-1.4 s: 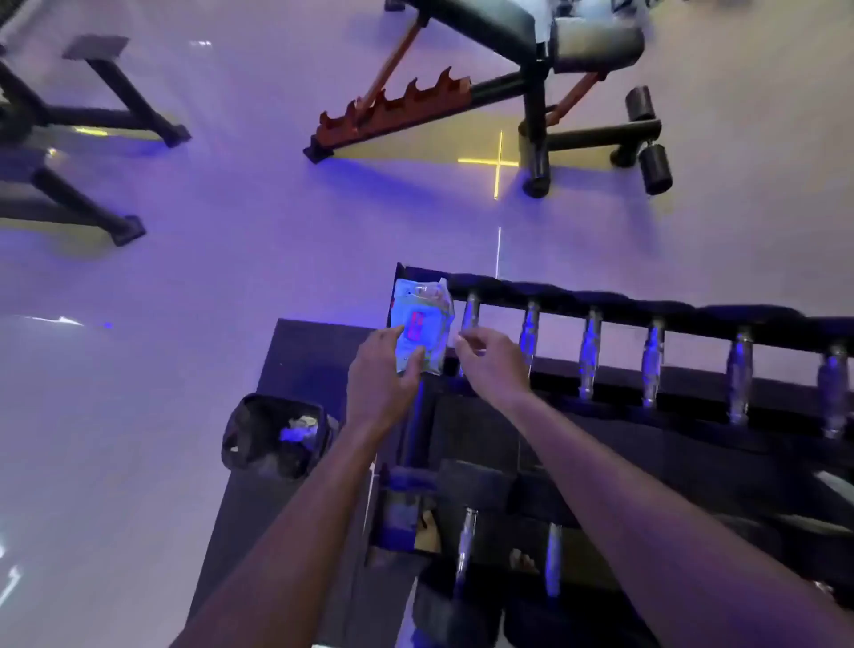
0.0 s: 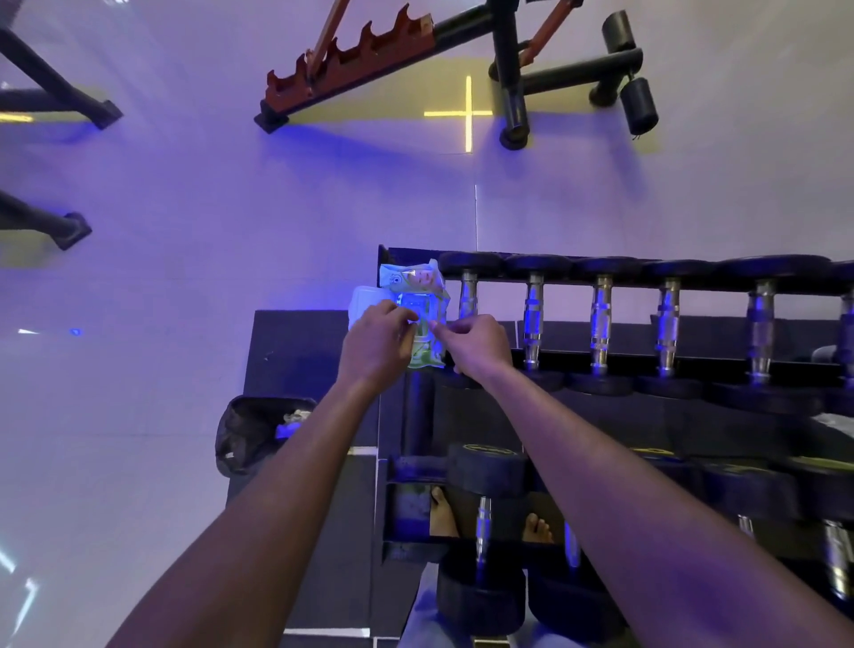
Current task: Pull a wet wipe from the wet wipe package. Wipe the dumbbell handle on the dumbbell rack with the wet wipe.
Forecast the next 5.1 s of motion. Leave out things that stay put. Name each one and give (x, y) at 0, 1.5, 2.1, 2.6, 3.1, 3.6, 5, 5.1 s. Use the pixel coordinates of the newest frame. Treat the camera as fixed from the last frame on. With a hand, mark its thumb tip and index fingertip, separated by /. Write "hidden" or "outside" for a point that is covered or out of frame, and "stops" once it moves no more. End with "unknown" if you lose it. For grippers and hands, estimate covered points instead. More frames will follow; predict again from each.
white wet wipe: hidden (408, 323) (406, 310) (392, 286) (435, 317) (541, 370) (466, 352) (470, 352)
left hand: (410, 326)/(412, 320) (408, 317)/(399, 317) (403, 291)/(399, 295) (375, 257)/(378, 264) (432, 286)/(433, 280) (455, 353)/(435, 357) (460, 382)/(435, 379) (460, 382)/(436, 379)
right hand: (431, 318)/(443, 344) (433, 321)/(448, 339) (430, 320)/(444, 338) (434, 325)/(446, 341) (455, 310)/(446, 318) (530, 332)/(561, 354) (463, 355)/(455, 345) (474, 355)/(465, 348)

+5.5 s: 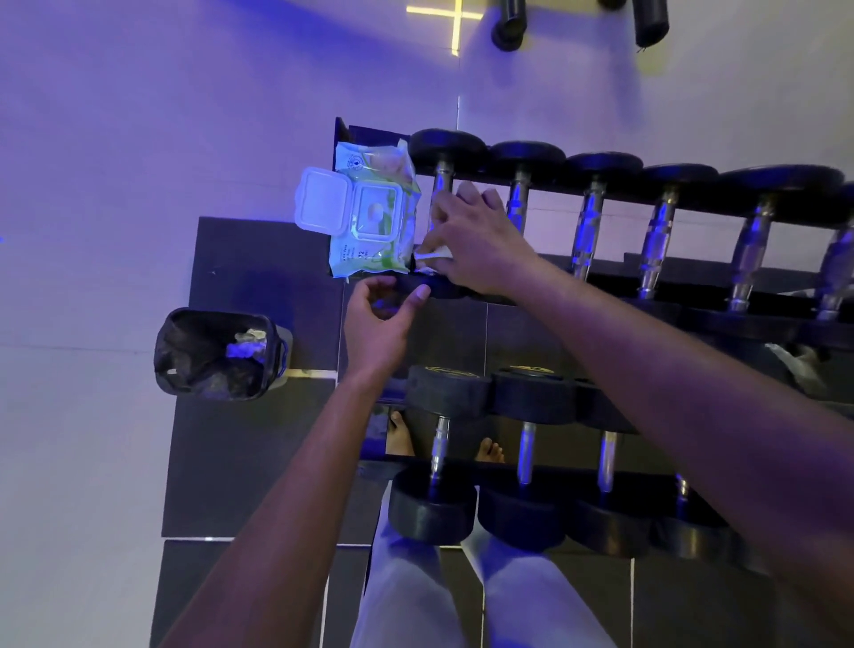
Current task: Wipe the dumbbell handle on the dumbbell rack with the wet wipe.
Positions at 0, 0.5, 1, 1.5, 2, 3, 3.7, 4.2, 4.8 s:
white wet wipe: (432, 257) (440, 259) (438, 231) (434, 236) (449, 172) (456, 199) (454, 243) (451, 236) (425, 186)
right hand: (428, 261)/(426, 249) (445, 262)/(450, 255) (430, 228)/(434, 221) (426, 249)/(427, 224) (442, 166)/(458, 173) (446, 181)/(464, 189) (445, 242)/(461, 244) (444, 234)/(464, 240) (437, 176)/(436, 185)

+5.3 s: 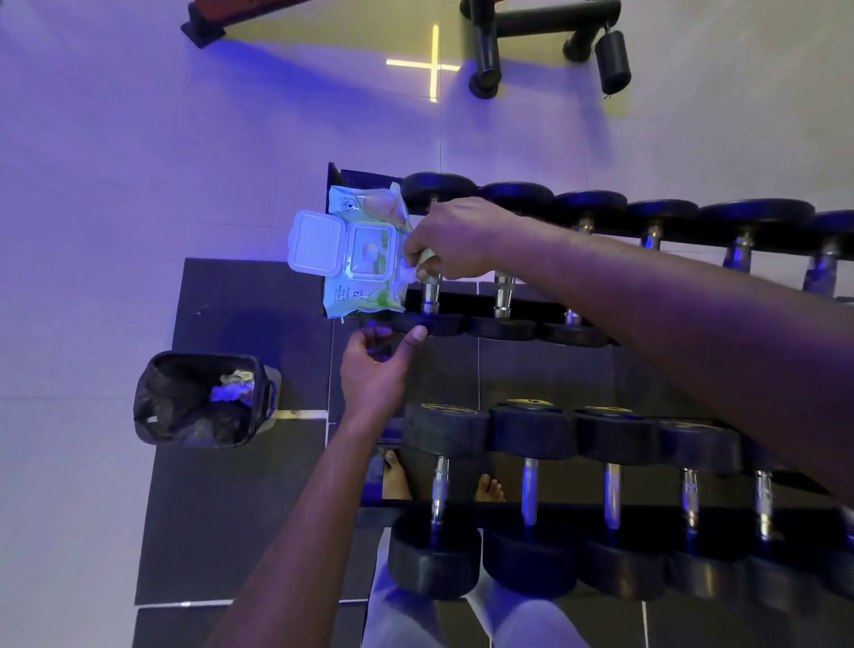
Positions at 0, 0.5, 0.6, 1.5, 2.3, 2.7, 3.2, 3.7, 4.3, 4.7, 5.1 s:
white wet wipe: (423, 258) (467, 261) (460, 234) (442, 209) (418, 282) (438, 296) (445, 284) (451, 224) (414, 224) (416, 265) (413, 301)
left hand: (417, 328)/(389, 335) (451, 332)/(394, 330) (460, 330)/(396, 328) (431, 319)/(422, 333) (430, 324)/(408, 331) stops
right hand: (424, 268)/(413, 262) (459, 259)/(466, 261) (463, 243)/(466, 241) (455, 216)/(450, 205) (430, 286)/(432, 281) (448, 300)/(450, 297) (447, 290)/(455, 281) (449, 215)/(462, 216) (442, 212)/(430, 222) (431, 258)/(422, 266) (429, 298)/(417, 300)

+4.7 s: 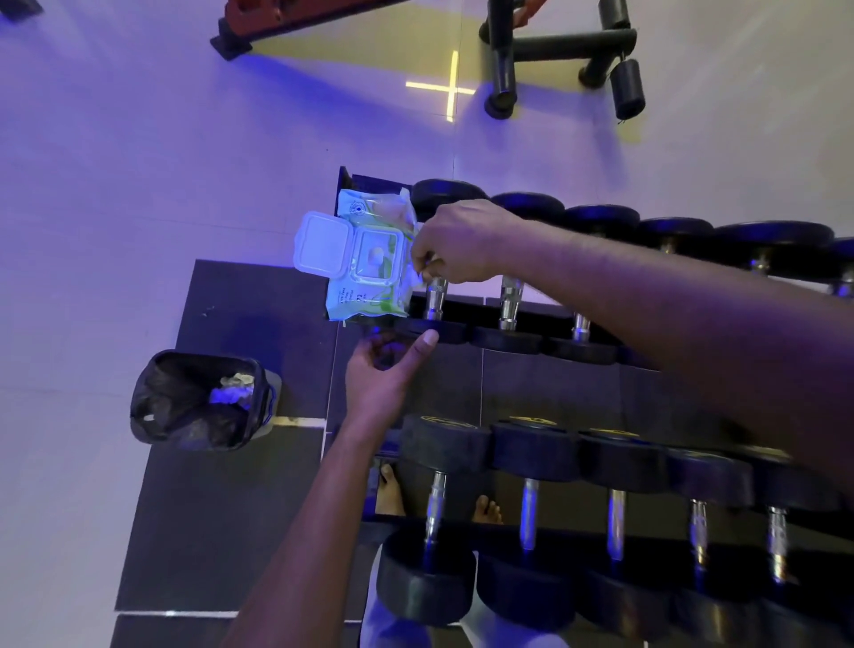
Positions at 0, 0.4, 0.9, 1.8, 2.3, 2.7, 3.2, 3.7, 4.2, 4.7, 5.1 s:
white wet wipe: (422, 271) (416, 308) (525, 298) (494, 317) (506, 319) (521, 319) (503, 317) (522, 230) (510, 228) (536, 241) (535, 239)
small black dumbbell with chrome handle: (512, 286) (512, 286) (512, 286) (531, 269) stops
left hand: (429, 334)/(404, 342) (429, 334)/(405, 342) (499, 332)/(463, 326) (527, 347)/(492, 334) (505, 350)/(480, 340) stops
right hand: (438, 264)/(427, 273) (433, 305)/(421, 307) (534, 292)/(533, 285) (499, 317)/(499, 311) (515, 320)/(511, 316) (539, 323)/(530, 322) (508, 321)/(508, 316) (530, 229)/(529, 236) (515, 236)/(515, 233) (531, 235)/(538, 239) (528, 235)/(542, 235)

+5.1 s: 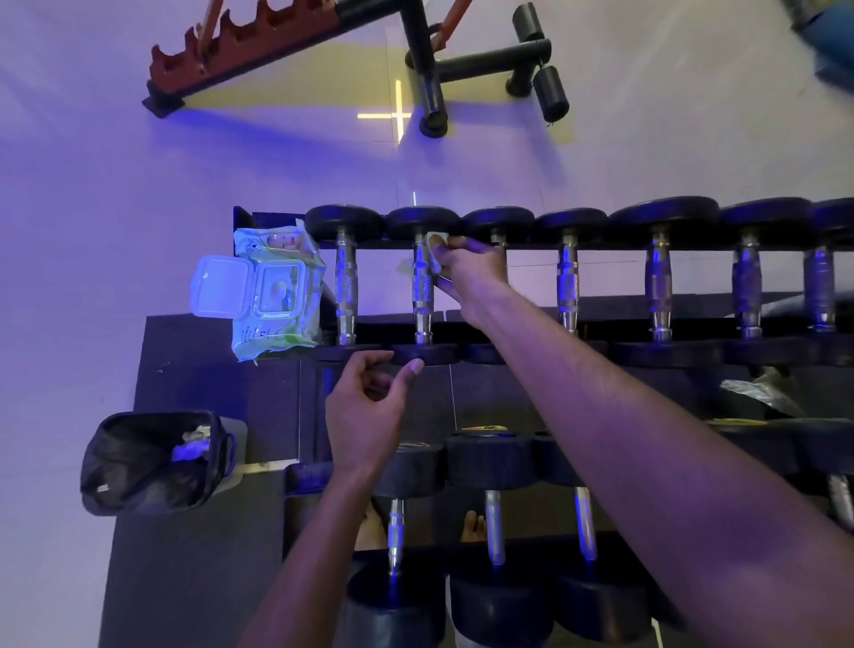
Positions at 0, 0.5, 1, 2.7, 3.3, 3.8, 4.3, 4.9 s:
white wet wipe: (436, 250) (439, 300) (429, 325) (408, 281) (406, 318) (428, 308) (443, 265) (420, 247)
left hand: (414, 360)/(392, 359) (414, 360)/(390, 360) (413, 361)/(390, 360) (413, 362)/(390, 363) (411, 360)/(388, 364) (438, 363)/(387, 367) (400, 358)/(426, 365) (421, 354)/(418, 369)
right hand: (428, 247)/(442, 245) (447, 300)/(453, 292) (433, 325)/(447, 330) (432, 258)/(419, 274) (423, 303)/(420, 315) (426, 297)/(419, 299) (449, 256)/(442, 255) (428, 247)/(423, 243)

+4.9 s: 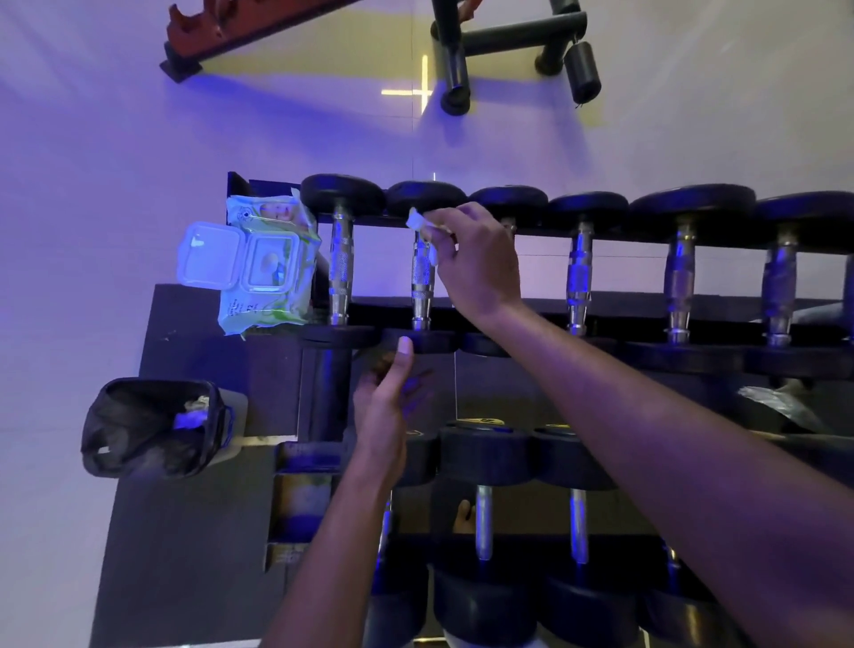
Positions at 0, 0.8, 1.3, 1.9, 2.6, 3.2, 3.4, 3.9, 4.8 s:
white wet wipe: (420, 224) (422, 314) (440, 306) (439, 237) (397, 232) (404, 315) (399, 321) (527, 312) (493, 323)
left hand: (414, 339)/(412, 355) (411, 350)/(401, 359) (410, 350)/(403, 362) (412, 350)/(403, 366) (410, 352)/(402, 369) (408, 350)/(394, 371) (406, 353)/(392, 367) (486, 348)/(465, 371) (522, 353)/(481, 338)
right hand: (429, 225)/(424, 221) (433, 314)/(433, 312) (457, 310)/(446, 307) (443, 233)/(441, 227) (440, 227)/(413, 230) (420, 295)/(411, 300) (408, 312)/(399, 313) (528, 304)/(530, 288) (505, 314)/(492, 316)

